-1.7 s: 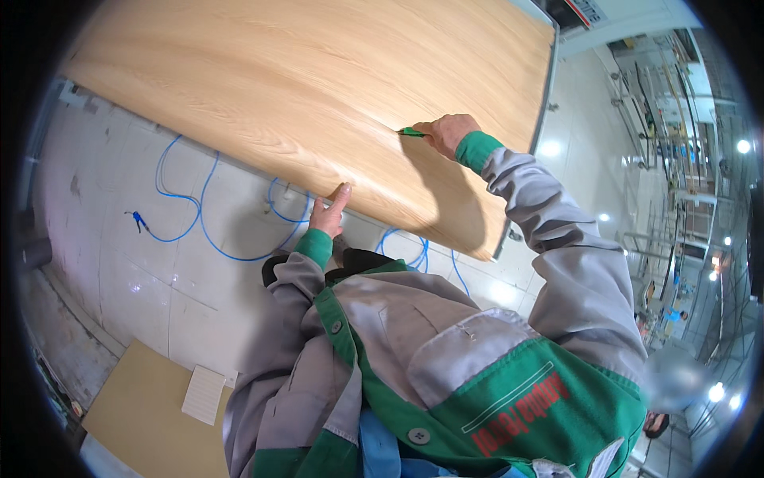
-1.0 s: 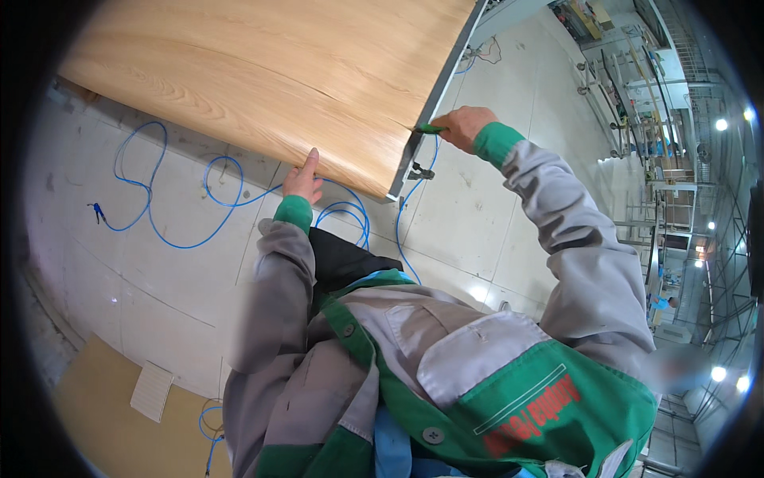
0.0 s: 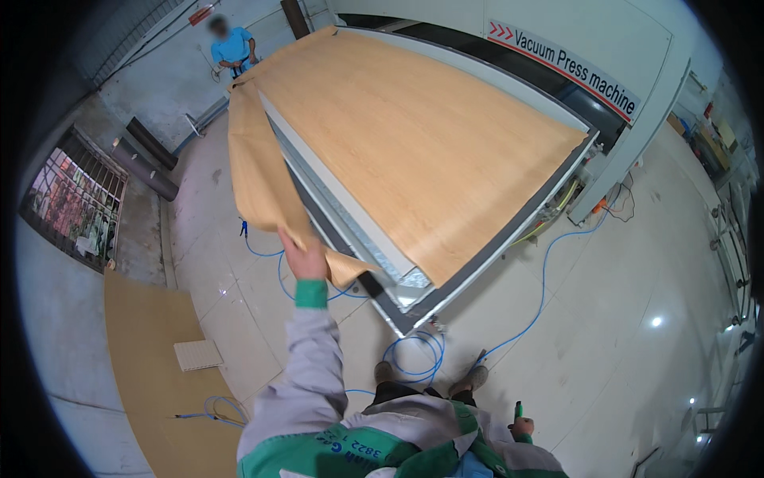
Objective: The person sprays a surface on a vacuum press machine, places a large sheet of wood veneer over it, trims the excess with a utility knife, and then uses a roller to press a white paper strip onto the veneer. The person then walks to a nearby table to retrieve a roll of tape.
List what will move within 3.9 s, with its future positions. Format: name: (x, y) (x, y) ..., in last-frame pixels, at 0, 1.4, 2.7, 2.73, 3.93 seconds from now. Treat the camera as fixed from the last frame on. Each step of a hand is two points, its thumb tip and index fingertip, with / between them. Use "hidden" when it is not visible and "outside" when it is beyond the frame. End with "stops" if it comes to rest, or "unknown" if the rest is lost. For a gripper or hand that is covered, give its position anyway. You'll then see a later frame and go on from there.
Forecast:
green utility knife: (518, 415) (623, 246) hidden hidden hidden
wood-grain veneer strip with white backing: (260, 173) (313, 129) (398, 199) (401, 193) (403, 164)
left hand: (322, 241)/(296, 220) (303, 231)/(310, 218) (548, 199)/(541, 198) (519, 187)/(506, 186) (435, 180)/(406, 185)
right hand: (521, 417)/(519, 419) (632, 244)/(632, 244) (588, 266)/(592, 269) (588, 267)/(592, 270) (516, 185)/(521, 189)

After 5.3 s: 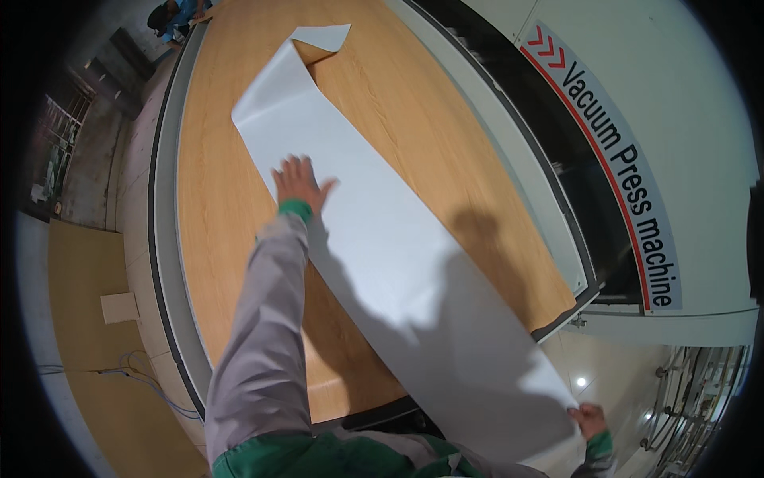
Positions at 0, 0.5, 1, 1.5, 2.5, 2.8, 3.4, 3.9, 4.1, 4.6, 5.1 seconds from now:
wood-grain veneer strip with white backing: (358, 209) (343, 237) (328, 275) (260, 272) (204, 256) (223, 268) (225, 276) (219, 257) (216, 254) (213, 259) (219, 260)
left hand: (337, 179)/(306, 156) (324, 206)/(295, 179) (337, 293)/(312, 252) (327, 327)/(300, 292) (321, 394)/(296, 378) (311, 395)/(309, 390) (302, 411)/(297, 405) (311, 412)/(304, 405) (312, 410)/(306, 404) (320, 405)/(308, 398) (311, 401)/(306, 396)
right hand: (569, 414)/(575, 422) (484, 315)/(490, 315) (415, 298)/(418, 291) (371, 347)/(373, 326) (352, 351)/(353, 341) (342, 387)/(318, 364) (325, 395)/(329, 386) (319, 400)/(320, 395) (324, 401)/(327, 396) (325, 403)/(328, 392) (323, 397)/(327, 390)

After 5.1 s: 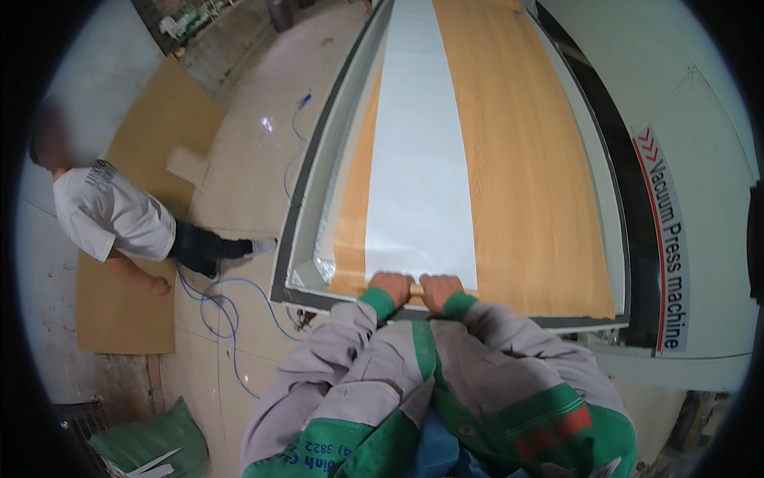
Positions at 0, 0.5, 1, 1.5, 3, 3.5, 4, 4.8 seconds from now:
wood-grain veneer strip with white backing: (418, 143) (418, 175) (422, 140) (427, 125) (433, 176) (432, 158) (424, 136) (435, 132)
left hand: (409, 289)/(407, 284) (410, 287)/(408, 278) (418, 287)/(415, 278) (423, 280)/(419, 268) (423, 269)/(419, 253) (425, 269)/(425, 253) (427, 271)/(426, 263) (435, 261)/(431, 250)
right hand: (424, 289)/(428, 287) (426, 290)/(428, 286) (431, 290)/(435, 286) (437, 280)/(441, 276) (438, 270)/(441, 264) stops

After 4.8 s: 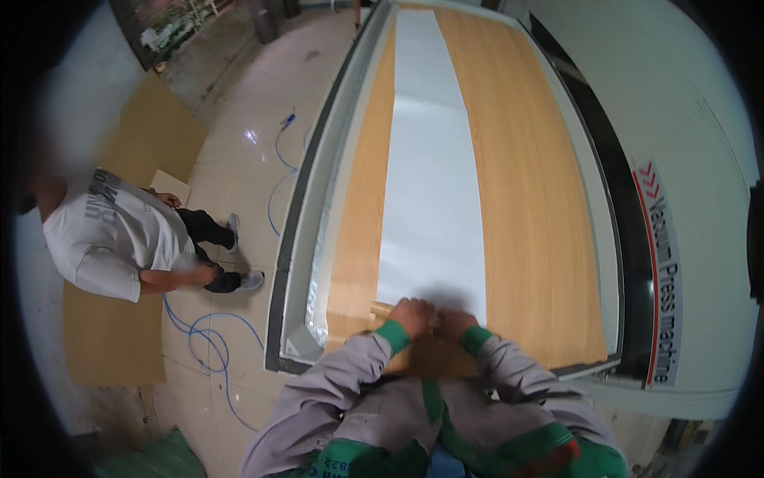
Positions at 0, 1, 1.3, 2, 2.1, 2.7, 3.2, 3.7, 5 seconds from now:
wood-grain veneer strip with white backing: (432, 179) (432, 205) (432, 189) (432, 176) (437, 176) (436, 218) (436, 207) (438, 183) (416, 176)
left hand: (431, 321)/(427, 309) (426, 326)/(423, 310) (428, 332)/(425, 313) (430, 327)/(427, 311) (427, 326)/(423, 310) (429, 317)/(429, 302) (432, 291)/(428, 265) (435, 246)/(430, 226) (419, 233)/(415, 221)
right hand: (435, 330)/(440, 319) (436, 324)/(437, 316) (436, 328)/(438, 321) (437, 330)/(441, 324) (441, 322)/(443, 317) (440, 317)/(437, 304) (433, 305)/(443, 282) (447, 251)/(452, 231) (423, 236)/(429, 213)

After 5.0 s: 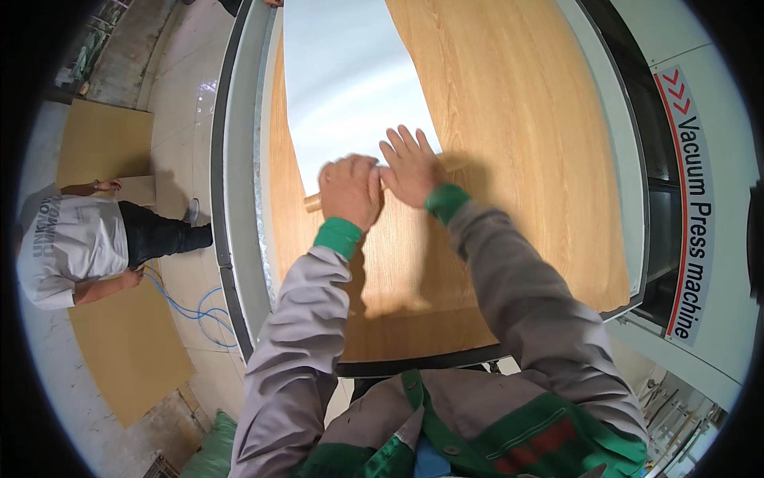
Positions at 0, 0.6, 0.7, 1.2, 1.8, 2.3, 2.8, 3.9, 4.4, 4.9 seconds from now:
wood-grain veneer strip with white backing: (356, 96) (360, 148) (357, 135) (349, 86) (404, 140) (417, 119) (435, 159) (401, 172) (386, 117) (381, 110)
left hand: (375, 175)/(368, 159) (383, 247)/(369, 221) (385, 240)/(370, 210) (368, 154)/(353, 128) (406, 253)/(404, 224) (392, 201)/(391, 178) (409, 273)/(408, 246) (406, 279)/(397, 256) (379, 163)/(361, 132) (384, 156)/(379, 151)
right hand: (384, 174)/(387, 142) (400, 264)/(405, 233) (389, 232)/(393, 200) (379, 176)/(382, 143) (409, 267)/(422, 234) (397, 196)/(421, 162) (415, 284)/(439, 247) (414, 285)/(429, 253) (393, 194)/(405, 160) (397, 174)/(405, 151)

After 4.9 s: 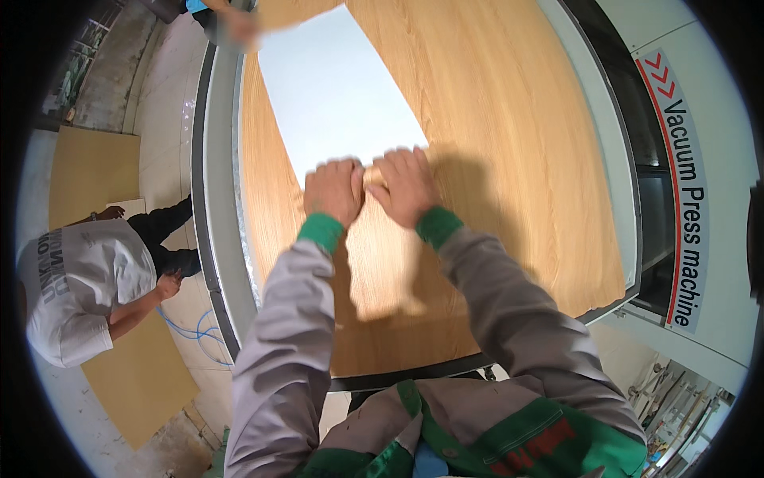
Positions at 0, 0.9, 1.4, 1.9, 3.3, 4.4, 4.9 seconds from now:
wood-grain veneer strip with white backing: (352, 125) (325, 173) (315, 153) (370, 212) (241, 329) (228, 373) (354, 452)
left hand: (359, 172)/(355, 167) (367, 217)/(344, 188) (337, 177)/(326, 160) (373, 212)/(355, 187) (231, 332)/(232, 321) (254, 375)/(247, 362) (357, 447)/(359, 442)
right hand: (373, 189)/(379, 166) (347, 165)/(349, 138) (334, 151)/(334, 129) (384, 212)/(389, 193) (264, 353)/(261, 331) (147, 476)/(88, 409) (271, 454)/(245, 413)

